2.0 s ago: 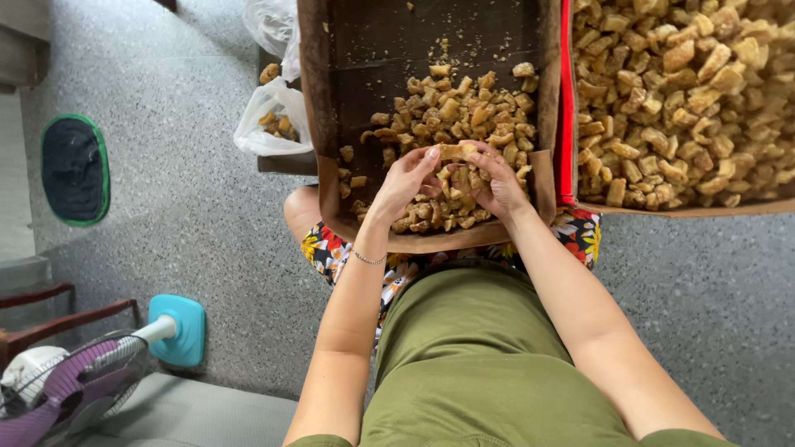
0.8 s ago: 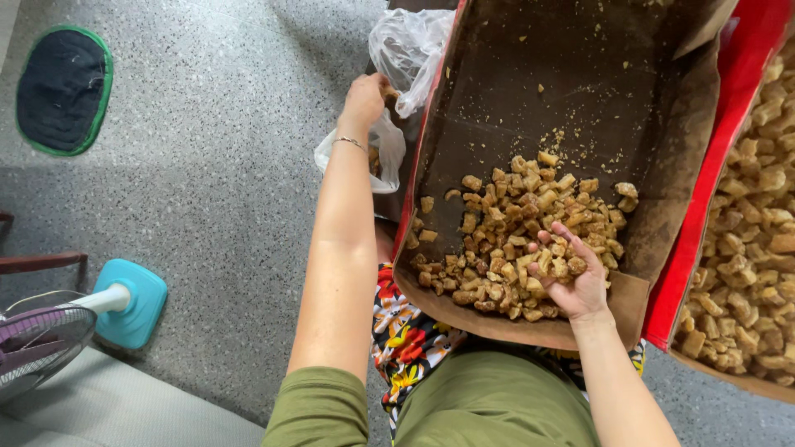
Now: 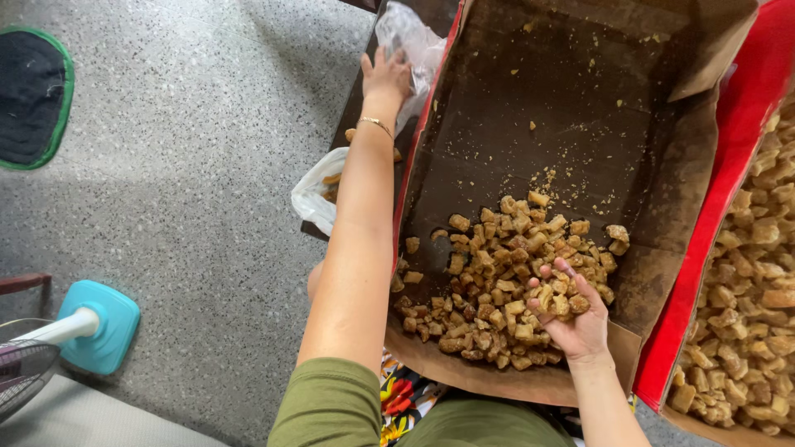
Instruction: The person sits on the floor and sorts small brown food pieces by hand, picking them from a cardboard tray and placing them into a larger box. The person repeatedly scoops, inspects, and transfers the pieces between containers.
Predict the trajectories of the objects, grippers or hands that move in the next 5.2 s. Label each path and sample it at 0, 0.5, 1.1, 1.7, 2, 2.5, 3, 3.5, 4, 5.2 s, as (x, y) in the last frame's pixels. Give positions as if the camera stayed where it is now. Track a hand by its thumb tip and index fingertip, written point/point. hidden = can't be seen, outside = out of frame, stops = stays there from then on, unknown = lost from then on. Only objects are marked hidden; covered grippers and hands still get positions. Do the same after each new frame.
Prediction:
crumpled clear plastic bag: (412, 52) (411, 81) stops
white plastic bag of food scraps: (323, 190) (353, 199) (359, 226) (355, 213) (382, 228) (389, 228) stops
handful of brown food pieces: (558, 296) (559, 303) (571, 329) (579, 335) (604, 332) (702, 339) hidden hidden hidden hidden
handful of brown food pieces: hidden hidden hidden hidden hidden hidden hidden (553, 292) (577, 310) (584, 316)
left hand: (404, 84)/(410, 64) (355, 160)/(341, 131) (340, 223)/(351, 186) (369, 227)/(373, 186) (382, 216)/(391, 184) (519, 249)/(523, 206) (506, 272)/(506, 237) (539, 302)/(559, 275) (603, 325)/(618, 296) (568, 338)/(575, 316)
right hand: (580, 277)/(560, 263) (585, 285)/(565, 272) (599, 310)/(578, 295) (607, 317)/(589, 302) (659, 321)/(630, 305) (763, 329)/(722, 320) outside (609, 299)/(576, 282) (626, 301)/(579, 278) (618, 300)/(585, 287)

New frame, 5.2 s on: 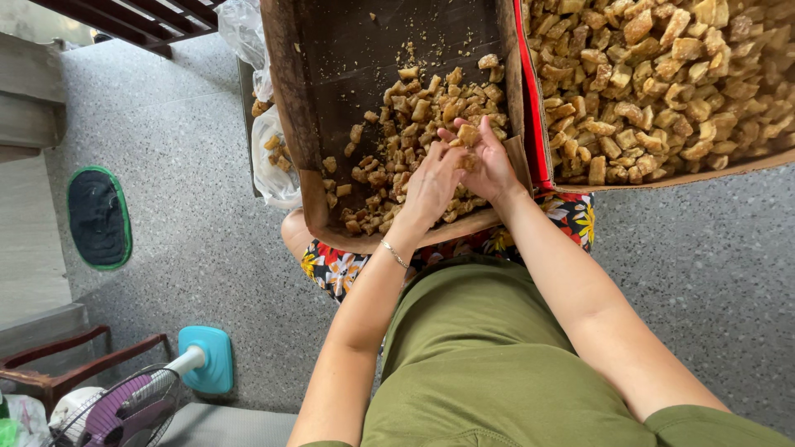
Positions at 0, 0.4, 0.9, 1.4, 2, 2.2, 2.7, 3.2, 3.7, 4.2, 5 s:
left hand: (463, 172)/(462, 152) (452, 157)/(443, 145) (444, 129)/(456, 124) (429, 124)/(428, 102) (423, 185)/(415, 164) (423, 147)/(433, 144) (453, 133)/(456, 120) (440, 153)/(467, 98) (449, 155)/(448, 139) (433, 148)/(434, 139) (464, 155)/(469, 128)
right hand: (487, 117)/(454, 121) (452, 132)/(446, 120) (501, 119)/(457, 123) (512, 105)/(465, 109) (511, 105)/(470, 102) (512, 112)/(465, 110) (514, 104)/(462, 106) (514, 106)/(455, 110) (514, 104)/(463, 103) (494, 107)/(448, 116) (510, 96)/(460, 101)

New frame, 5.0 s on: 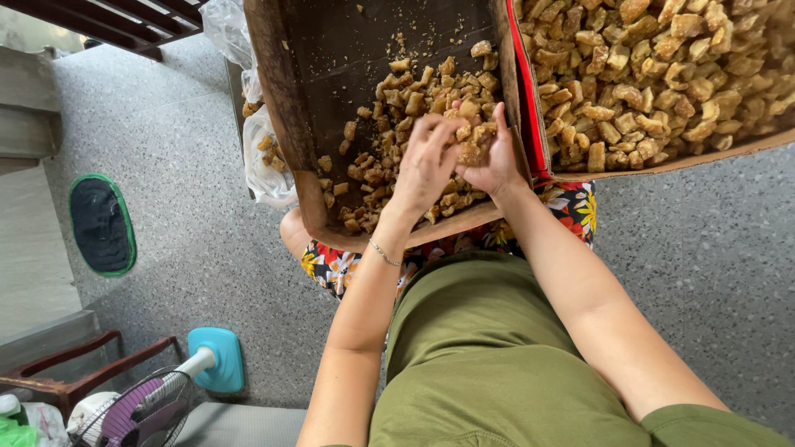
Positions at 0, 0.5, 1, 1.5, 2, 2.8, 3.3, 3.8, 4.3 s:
handful of brown food pieces: (475, 135) (464, 139) (462, 141) (466, 138) outside hidden hidden hidden hidden
handful of brown food pieces: hidden hidden hidden hidden hidden (458, 140) (473, 141) (492, 127) (494, 128)
left hand: (459, 148)/(463, 121) (441, 136)/(453, 128) (440, 127)/(442, 114) (395, 119)/(402, 109) (450, 188)/(427, 145) (448, 162)/(448, 108) (449, 140)/(451, 103) (432, 117)/(430, 85) (465, 157)/(474, 130)
right hand: (505, 86)/(453, 93) (497, 105)/(456, 108) (498, 97)/(451, 103) (483, 109)/(459, 108) outside (493, 101)/(455, 109) (492, 105)/(450, 116) (507, 100)/(490, 99) (524, 100)/(496, 94)

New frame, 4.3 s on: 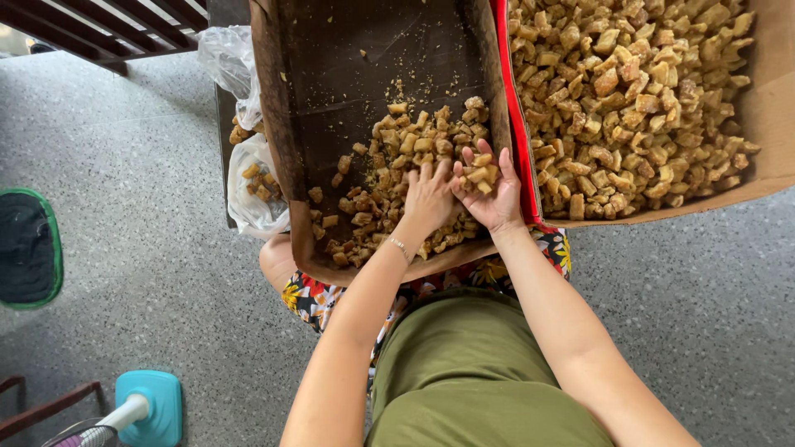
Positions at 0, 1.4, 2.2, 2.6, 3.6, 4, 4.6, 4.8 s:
handful of brown food pieces: (481, 173) (460, 177) (464, 179) (461, 182) (451, 196) (446, 198) (446, 188) (461, 184)
left hand: (448, 196)/(457, 171) (395, 172)/(408, 166) (458, 192)/(457, 173) (421, 180)/(431, 165) (438, 181)/(429, 159) (435, 177)/(432, 160) (408, 160)/(421, 167) (449, 178)/(452, 170)
right hand: (508, 150)/(483, 143) (486, 151)/(456, 148) (494, 151)/(455, 147) (495, 150)/(455, 148) (448, 171)/(439, 167) (449, 171)/(437, 171) (450, 177)/(437, 169) (469, 163)/(454, 162)

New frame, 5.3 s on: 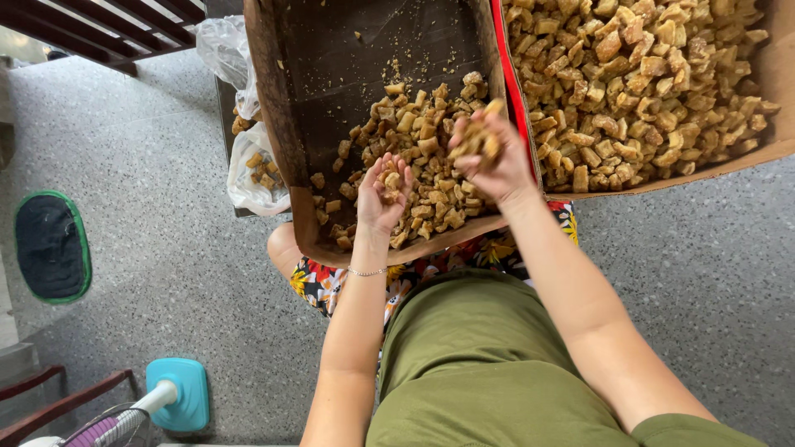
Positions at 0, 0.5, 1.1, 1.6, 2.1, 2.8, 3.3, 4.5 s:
handful of brown food pieces: (390, 185) (413, 156) (442, 164) (457, 163) (471, 155) (457, 164) (472, 156) (461, 162)
left hand: (378, 164)/(389, 156) (391, 146)/(408, 128) (411, 146)/(419, 125) (443, 197)/(434, 172) (434, 198)/(429, 190) (420, 150)/(410, 125) (445, 206)/(438, 164) (440, 161)/(440, 133)
right hand: (488, 114)/(478, 123) outside (472, 133)/(433, 139) (452, 153)/(448, 135) (487, 128)/(472, 124) (483, 129)/(446, 131) (494, 124)/(468, 125) (485, 128)/(447, 125)

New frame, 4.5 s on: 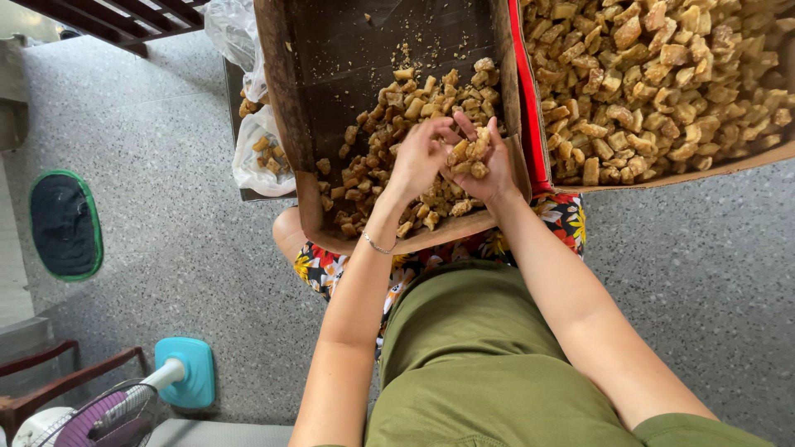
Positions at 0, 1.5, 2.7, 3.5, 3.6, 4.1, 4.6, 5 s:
handful of brown food pieces: hidden hidden (444, 154) (449, 154) (454, 162) (465, 156) (488, 142) (480, 143)
left hand: (448, 150)/(450, 122) (429, 231)/(394, 193) (416, 133)/(431, 135) (427, 128)/(442, 114) (430, 131)/(446, 116) (425, 126)/(441, 117) (432, 167)/(422, 136) (425, 186)/(415, 165)
right hand: (496, 118)/(457, 114) (580, 26)/(586, 20) (493, 118)/(450, 121) (482, 121)/(443, 131) (478, 120)/(434, 132) (492, 121)/(449, 124) (522, 110)/(483, 106) (496, 125)/(475, 101)

